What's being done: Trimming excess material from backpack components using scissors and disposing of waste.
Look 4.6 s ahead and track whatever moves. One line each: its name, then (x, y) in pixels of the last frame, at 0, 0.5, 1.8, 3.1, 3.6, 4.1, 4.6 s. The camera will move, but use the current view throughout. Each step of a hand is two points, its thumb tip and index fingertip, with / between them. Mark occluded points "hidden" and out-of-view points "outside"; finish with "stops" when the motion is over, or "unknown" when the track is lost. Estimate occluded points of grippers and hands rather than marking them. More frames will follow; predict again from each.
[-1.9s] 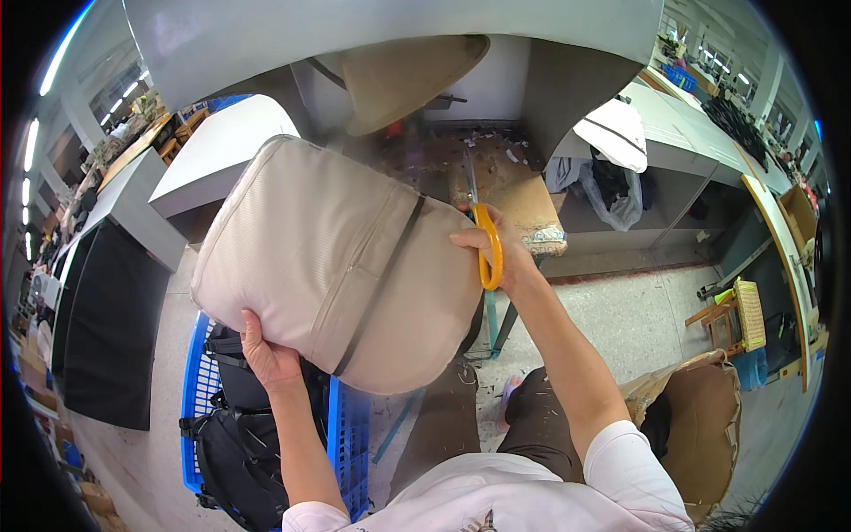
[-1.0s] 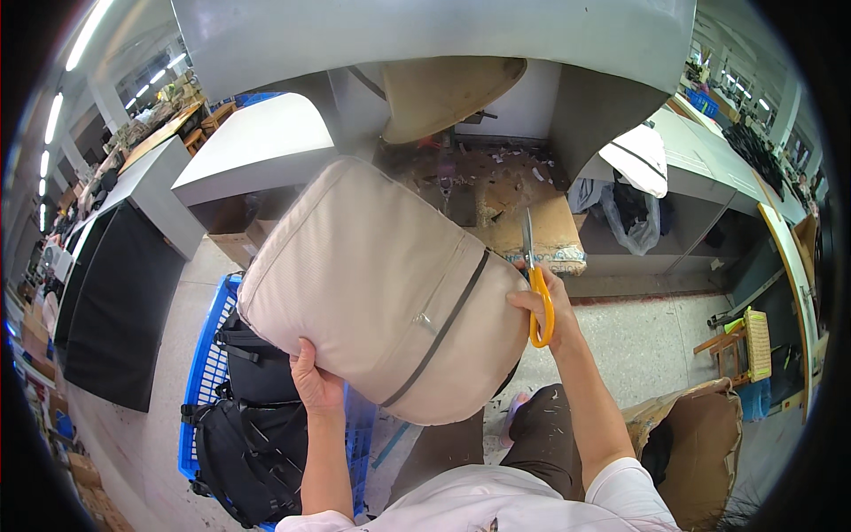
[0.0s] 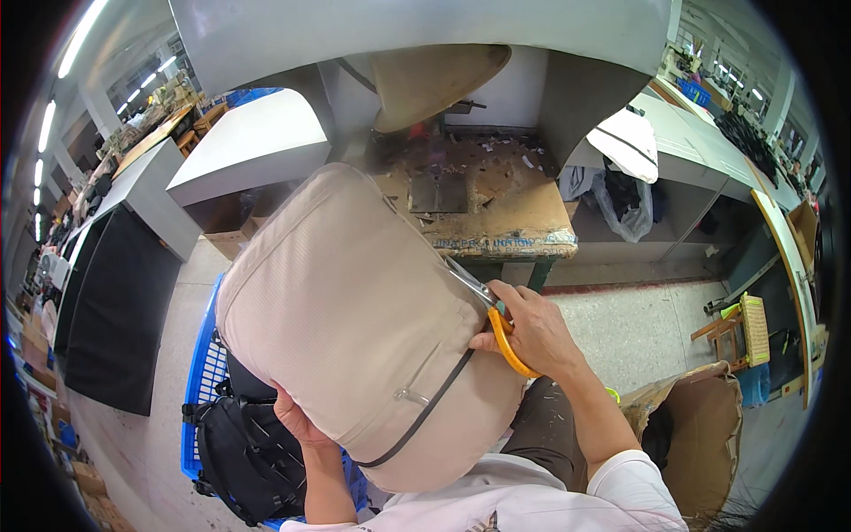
orange-handled scissors: (496, 317) (493, 328) (500, 321) (540, 378) (653, 426) outside (630, 491)
beige backpack panel: (366, 327) (363, 334) (373, 343) (155, 482) hidden hidden hidden
left hand: (274, 384)/(293, 356) (272, 391)/(291, 364) (279, 390)/(297, 369) (120, 476)/(113, 481) (265, 312)/(258, 300) (409, 399)/(400, 392) (389, 394)/(383, 395)
right hand: (470, 348)/(496, 288) (472, 359)/(493, 302) (477, 348)/(487, 309) (525, 391)/(532, 368) (637, 427)/(656, 417) (620, 523)/(619, 526) (632, 479)/(633, 484)

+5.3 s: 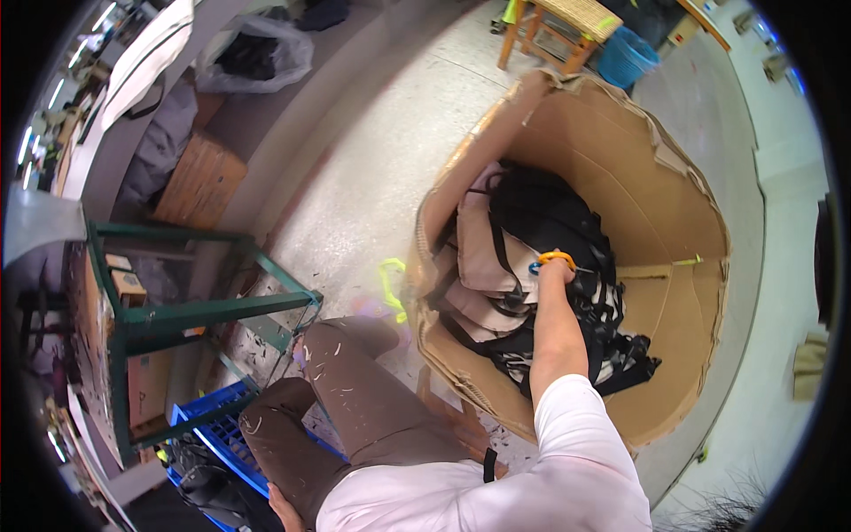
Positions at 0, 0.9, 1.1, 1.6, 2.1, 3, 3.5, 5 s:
orange-handled scissors: (558, 261) (540, 439) (526, 458) (334, 457) (278, 450) (240, 476) (232, 481) (206, 464)
black backpack panel: (548, 219) (433, 376) (264, 302) (202, 530) (224, 494) (214, 513) (213, 518) (197, 505)
left hand: (270, 485)/(281, 479) (246, 284)/(262, 248) (93, 418)/(66, 343) (134, 493)/(122, 471) (164, 463)/(159, 453) (174, 483)/(165, 476) (178, 488)/(170, 480) (151, 466)/(160, 465)
right hand: (566, 259)/(568, 264) (508, 446)/(529, 410) (493, 460)/(521, 430) (325, 480)/(297, 433) (289, 483)/(257, 422) (257, 507)/(225, 454) (248, 507)/(218, 463) (227, 500)/(189, 434)

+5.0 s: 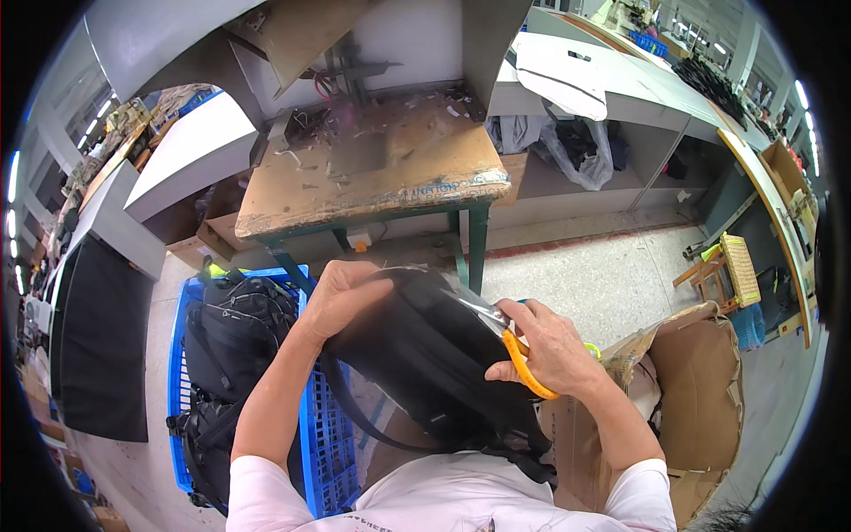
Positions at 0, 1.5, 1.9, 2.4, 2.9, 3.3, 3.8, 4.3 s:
orange-handled scissors: (509, 339) (501, 315) (479, 304) (413, 290) (368, 196) (367, 178) (368, 230) (363, 352)
black backpack panel: (428, 359) (428, 361) (400, 356) (367, 337) (293, 248) (302, 238) (299, 239) (275, 302)
left hand: (393, 286)/(389, 295) (390, 300)/(388, 299) (362, 299)/(358, 302) (300, 337)/(296, 317) (223, 193)/(228, 187) (235, 173)/(239, 170) (219, 208)/(221, 199) (245, 285)/(242, 265)
right hand: (485, 377)/(504, 310) (481, 347)/(490, 298) (456, 348)/(459, 303) (390, 315)/(393, 273) (339, 211)/(360, 179) (340, 190)/(363, 161) (346, 242)/(371, 208) (341, 351)/(354, 311)

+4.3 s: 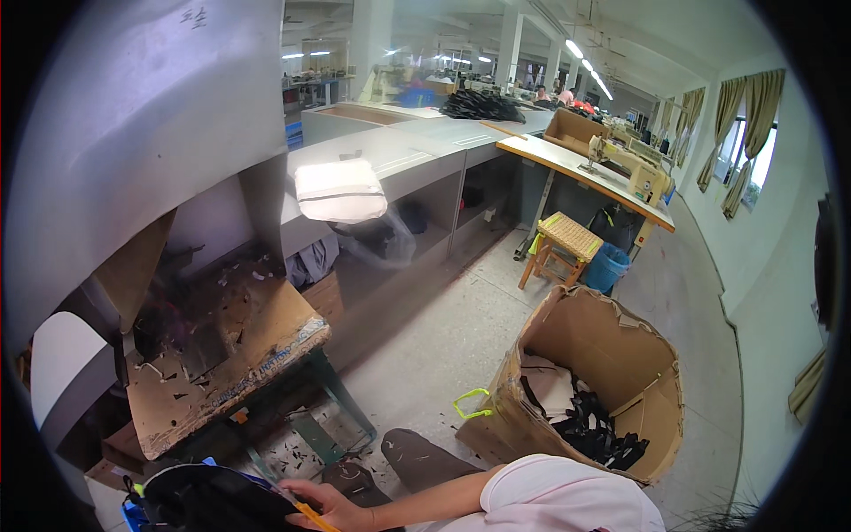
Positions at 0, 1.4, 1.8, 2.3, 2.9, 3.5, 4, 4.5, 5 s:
orange-handled scissors: (303, 508) (372, 408) (372, 410) (372, 422) (363, 414) (312, 440) (228, 379) (233, 369) (229, 369)
black backpack panel: (213, 503) (340, 498) (340, 500) (346, 506) (334, 507) (309, 525) (162, 457) (152, 426) (148, 424)
left hand: (178, 497)/(164, 480) (286, 489)/(280, 466) (290, 492)/(283, 471) (299, 496)/(289, 476) (294, 498)/(284, 479) outside (89, 453)/(84, 446) (75, 400)/(73, 395) (71, 390)/(69, 391)
right hand: (288, 516)/(275, 483) (385, 441)/(357, 401) (385, 436)/(359, 403) (382, 446)/(359, 415) (375, 448)/(343, 414) (306, 465)/(291, 436) (209, 393)/(215, 367) (210, 380)/(219, 358) (207, 382)/(216, 362)

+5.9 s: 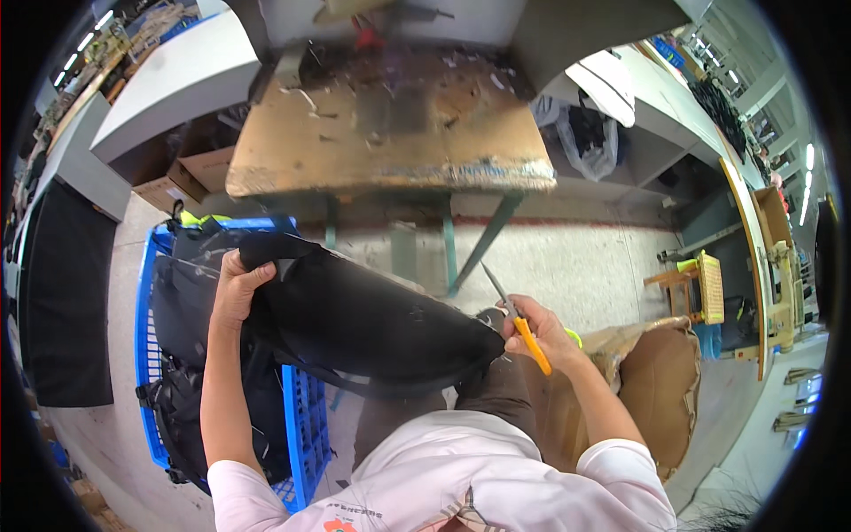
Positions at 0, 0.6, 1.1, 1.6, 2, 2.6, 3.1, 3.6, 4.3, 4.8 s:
orange-handled scissors: (520, 325) (517, 342) (504, 336) (494, 339) (490, 340) (485, 343) (487, 341) (476, 343) (462, 348) (449, 348)
black backpack panel: (366, 323) (378, 330) (374, 330) (374, 334) (371, 337) (372, 341) (368, 343) (372, 349) (366, 353) (363, 356)
left hand: (270, 265)/(272, 251) (280, 268)/(280, 250) (278, 271)/(278, 254) (281, 276)/(279, 262) (280, 278)/(279, 265) (282, 284)/(281, 270) (276, 294)/(274, 281) (280, 296)/(277, 287) (286, 306)/(283, 295) (292, 312)/(289, 297)
right hand: (500, 347)/(502, 304) (503, 374)/(507, 320) (490, 363)/(498, 319) (482, 368)/(491, 321) (477, 365)/(486, 323) (468, 370)/(482, 329) (470, 373)/(479, 321) (461, 373)/(473, 331) (447, 377)/(458, 333) (434, 375)/(447, 327)

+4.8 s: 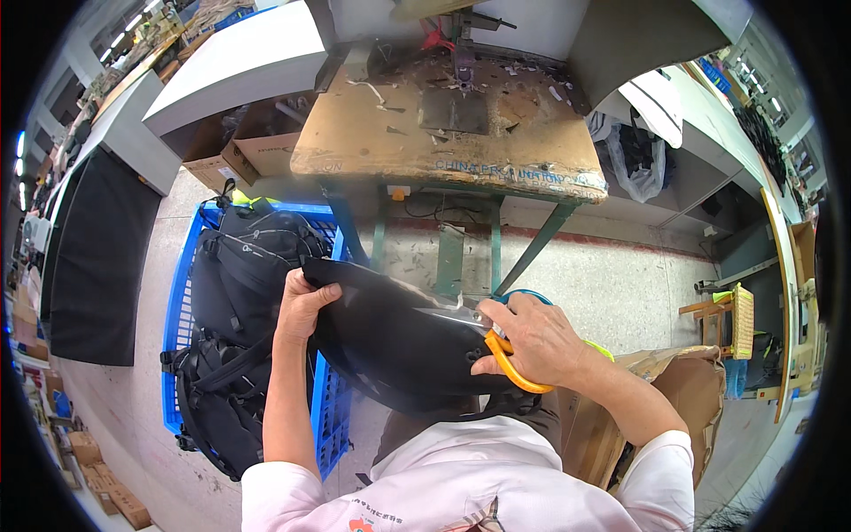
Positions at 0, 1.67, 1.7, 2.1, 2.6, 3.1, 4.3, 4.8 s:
orange-handled scissors: (493, 339) (488, 339) (489, 337) (478, 319) (490, 308) (544, 327) (485, 141) (496, 145)
black backpack panel: (406, 340) (411, 347) (413, 345) (432, 356) (438, 361) (401, 299) (325, 144) (338, 140)
left hand: (341, 289)/(340, 275) (356, 297)/(357, 279) (357, 297)/(358, 279) (388, 310)/(389, 284) (407, 312)/(403, 287) (322, 241)/(324, 225) (231, 64)/(227, 64) (247, 55)/(245, 55)
right hand: (475, 364)/(494, 319) (469, 371)/(485, 328) (469, 371)/(485, 327) (464, 364)/(465, 292) (476, 354)/(472, 295) (510, 354)/(514, 305) (446, 147)/(464, 126) (456, 148)/(474, 128)

